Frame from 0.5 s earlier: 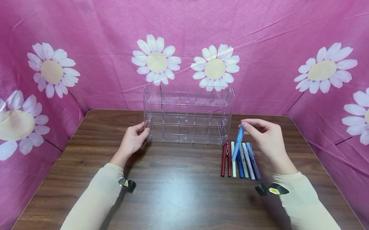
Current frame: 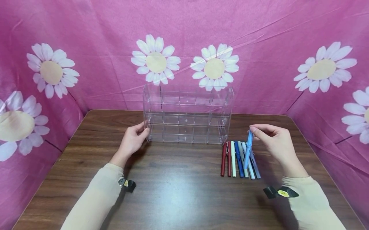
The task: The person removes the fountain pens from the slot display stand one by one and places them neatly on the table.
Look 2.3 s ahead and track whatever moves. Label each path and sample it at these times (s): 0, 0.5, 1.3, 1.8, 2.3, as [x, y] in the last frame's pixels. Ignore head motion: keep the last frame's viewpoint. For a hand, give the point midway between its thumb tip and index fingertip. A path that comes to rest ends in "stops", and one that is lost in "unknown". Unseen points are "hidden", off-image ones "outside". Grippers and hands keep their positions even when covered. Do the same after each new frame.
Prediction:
light blue fountain pen: [248, 149] [261, 156] [261, 159] [259, 160] [258, 160]
right hand: [256, 128] [266, 135] [262, 140] [258, 142] [261, 147]

